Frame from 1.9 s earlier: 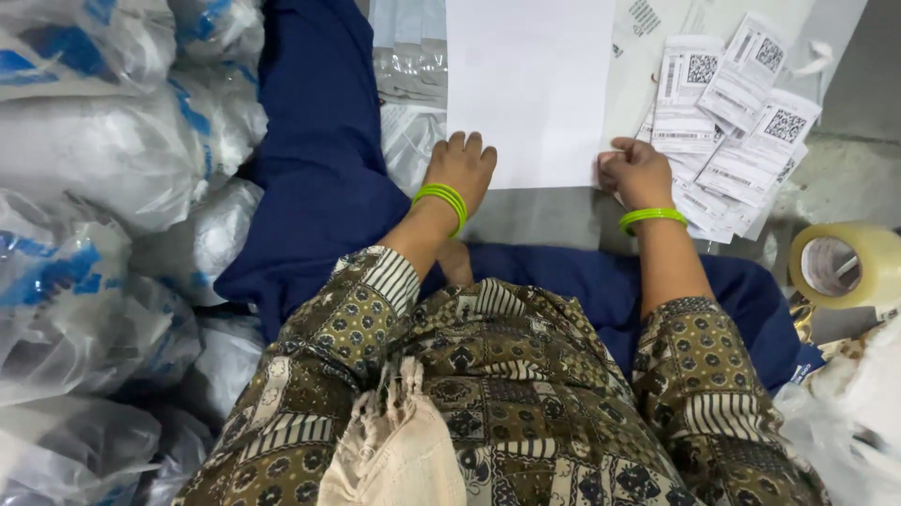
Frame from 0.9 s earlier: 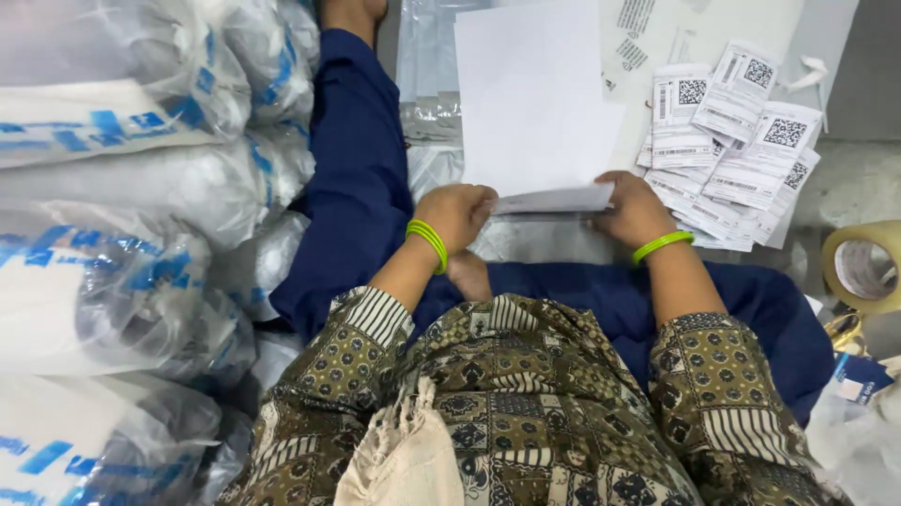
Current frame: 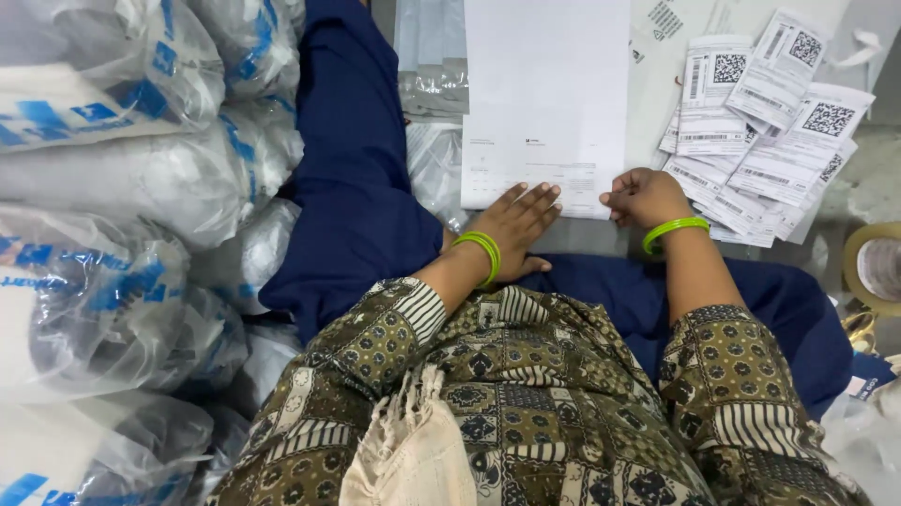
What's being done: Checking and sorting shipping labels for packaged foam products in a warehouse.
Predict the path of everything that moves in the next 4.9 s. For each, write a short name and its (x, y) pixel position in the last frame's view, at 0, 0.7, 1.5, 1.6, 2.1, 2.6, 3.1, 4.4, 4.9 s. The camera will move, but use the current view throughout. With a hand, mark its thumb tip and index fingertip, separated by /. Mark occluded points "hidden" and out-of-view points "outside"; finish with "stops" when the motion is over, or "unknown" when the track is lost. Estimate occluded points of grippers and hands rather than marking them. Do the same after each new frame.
white shipping label sheet: (543, 166) (541, 161) (535, 176) (531, 177) (515, 190) (524, 151) (534, 145) (533, 145) (515, 155)
left hand: (545, 266)/(557, 207) (533, 253)/(537, 195) (480, 224)/(477, 222) (480, 216)/(478, 219) (514, 236)/(511, 229) (485, 210)/(492, 207) (499, 183)/(480, 156) (506, 236)/(492, 196) (489, 199)/(486, 196)
right hand: (603, 198)/(613, 194) (597, 196)/(619, 178) (553, 243)/(536, 218) (588, 247)/(578, 222) (531, 233)/(525, 218) (570, 205)/(573, 195) (584, 176)/(596, 182) (583, 180)/(593, 165) (562, 234)/(568, 193)

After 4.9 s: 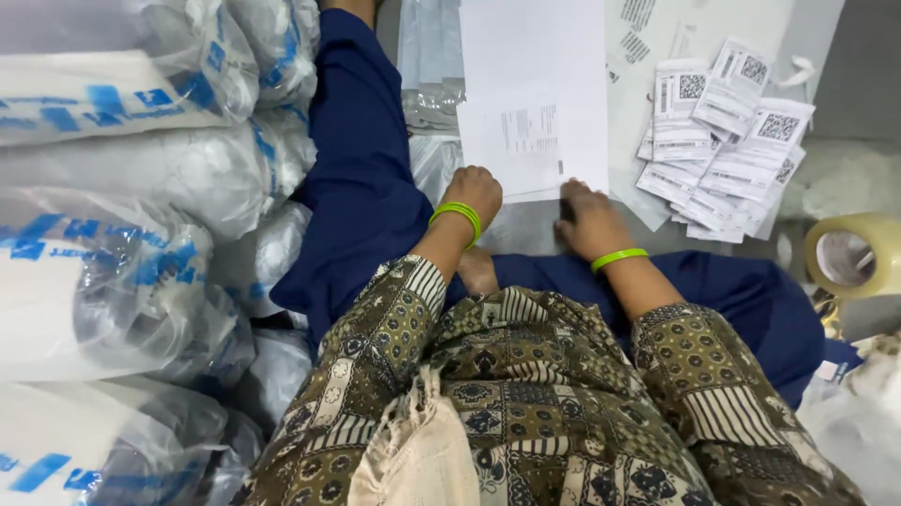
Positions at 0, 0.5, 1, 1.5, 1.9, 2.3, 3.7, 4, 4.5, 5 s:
white shipping label sheet: (514, 149) (535, 141) (531, 171) (526, 177) (525, 168) (522, 168) (522, 161) (561, 156) (568, 143) (616, 119)
left hand: (487, 192)/(484, 190) (516, 178)/(515, 171) (494, 181)/(447, 118) (470, 196)/(490, 187) (489, 176)/(473, 154) (485, 177)/(469, 142) (487, 179)/(489, 171) (513, 177)/(508, 174) (518, 178)/(514, 175) (517, 180)/(514, 166)
right hand: (559, 227)/(565, 187) (552, 201)/(542, 201) (589, 185)/(584, 171) (579, 195)/(567, 187) (570, 184)/(585, 188) (566, 183)/(585, 186) (566, 212)/(567, 183) (548, 204)/(550, 186) (559, 198)/(563, 174) (630, 170)/(641, 149)

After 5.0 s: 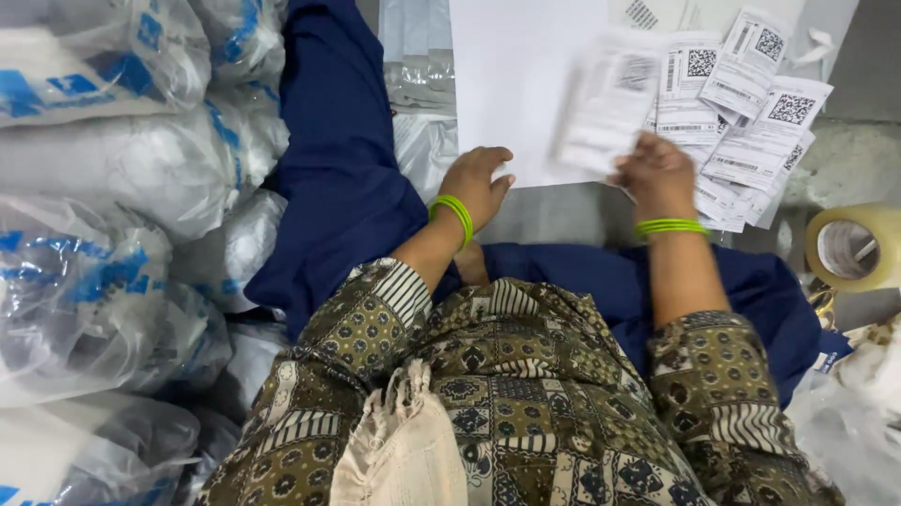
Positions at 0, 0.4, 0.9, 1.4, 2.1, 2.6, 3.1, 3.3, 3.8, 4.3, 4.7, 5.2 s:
white shipping label sheet: (608, 107) (711, 110) stops
white shipping label sheet: (524, 79) (524, 79) (524, 79) (567, 54) (570, 106) (536, 144) (561, 130) (566, 125) (567, 123) (562, 123) (527, 145) (505, 149)
left hand: (509, 171)/(506, 157) (492, 180)/(499, 155) (491, 176)/(494, 161) (505, 194)/(493, 165) (464, 181)/(453, 174) (468, 181)/(454, 135) (535, 229)/(546, 168) (538, 226)/(545, 165) (538, 223)/(543, 161) (505, 239)/(483, 171) (467, 196)/(465, 185) (468, 186)/(464, 185)
right hand: (624, 159)/(634, 137) (636, 168)/(639, 149) (615, 165)/(615, 155) (608, 156)/(613, 134) (566, 185)/(565, 165) (579, 184)/(593, 189) (598, 149)/(618, 135) (603, 146)/(623, 137) (608, 145)/(629, 137) (608, 142)/(630, 132) (490, 228)/(484, 190) (580, 221)/(599, 188)

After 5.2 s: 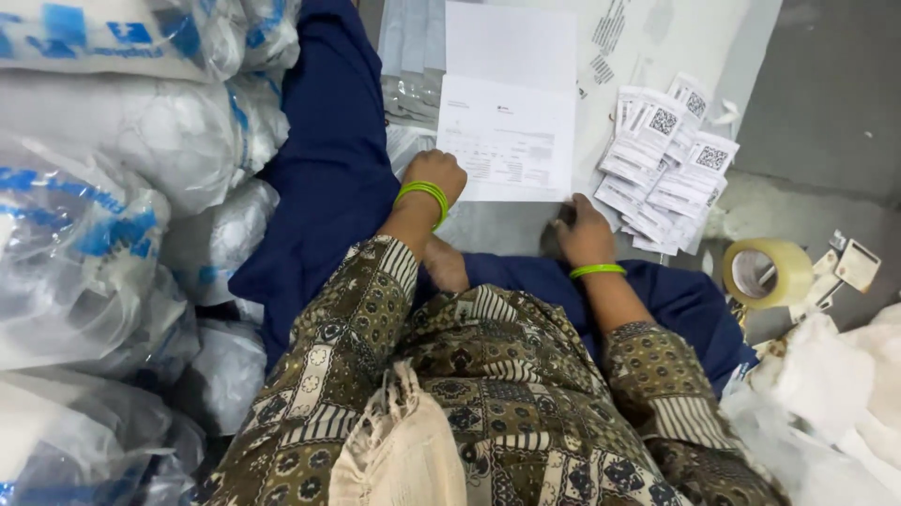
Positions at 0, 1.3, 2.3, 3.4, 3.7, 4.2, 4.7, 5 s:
white shipping label sheet: (505, 134) (522, 147) (516, 149) (551, 135) (553, 139) (534, 163) (538, 156) (536, 156)
left hand: (451, 178)/(446, 177) (487, 189)/(469, 142) (476, 194)/(474, 186) (492, 173)/(497, 172) (486, 155)/(448, 115) (468, 183)/(486, 172) (485, 158)/(481, 139) (485, 158)/(473, 117)
right hand: (556, 223)/(576, 194) (565, 178)/(584, 156) (516, 247)/(516, 205) (548, 192)/(546, 196) (582, 173)/(580, 169) (574, 190)/(564, 182) (567, 181)/(577, 185) (567, 181)/(581, 192)

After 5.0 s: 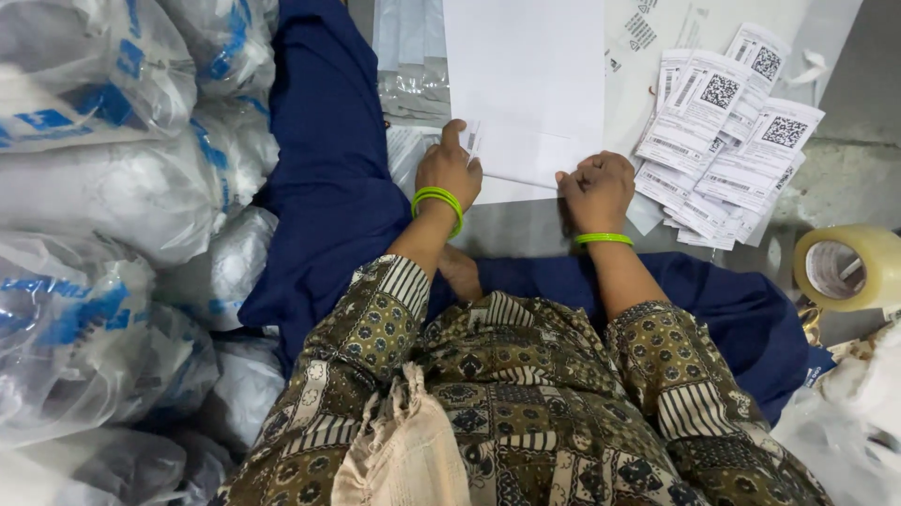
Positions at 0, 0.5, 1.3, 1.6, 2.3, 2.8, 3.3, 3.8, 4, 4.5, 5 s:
white shipping label sheet: (521, 157) (512, 161) (488, 189) (495, 183) (530, 167) (589, 135) (683, 109) stops
white shipping label sheet: (525, 84) (525, 84) (525, 84) (525, 84) (525, 84) (525, 84) (525, 84) (521, 83) (518, 75) (498, 118) (497, 149)
left hand: (474, 162)/(457, 123) (467, 170)/(482, 145) (442, 197)/(452, 174) (456, 201)/(457, 172) (484, 170)/(481, 166) (494, 198)/(494, 185) (470, 206)/(473, 172) (491, 204)/(484, 160) (480, 182)/(485, 159) (450, 195)/(451, 186) (444, 178)/(438, 133)
right hand: (560, 178)/(576, 187) (553, 182)/(572, 183) (462, 254)/(458, 207) (485, 253)/(486, 208) (533, 218)/(551, 189) (593, 176)/(600, 169) (612, 178)/(609, 173) (567, 168)/(570, 157) (551, 172)/(546, 168) (556, 197)/(548, 177) (542, 210)/(560, 214)

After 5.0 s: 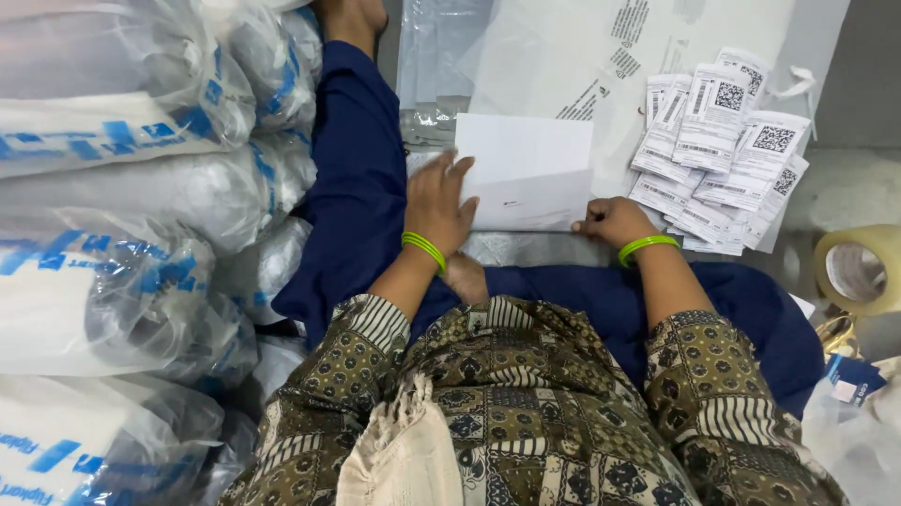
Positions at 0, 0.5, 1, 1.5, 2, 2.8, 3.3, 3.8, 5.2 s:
white shipping label sheet: (522, 174) (528, 161) (532, 162) (532, 163) (533, 165) (519, 179) (502, 174) (505, 172) (519, 167)
left hand: (474, 201)/(467, 158) (531, 271)/(541, 216) (534, 269)/(538, 211) (533, 269)/(537, 212) (508, 267)/(499, 208) (471, 224)/(467, 225) (489, 231)/(486, 231) (478, 219)/(474, 218) (487, 228)/(497, 217)
right hand: (574, 230)/(593, 234) (582, 195)/(596, 186) (585, 189)/(605, 182) (583, 191)/(603, 184) (586, 191)/(607, 185) (526, 272)/(539, 231) (547, 255)/(552, 223) (518, 266)/(513, 240) (556, 226)/(553, 215)

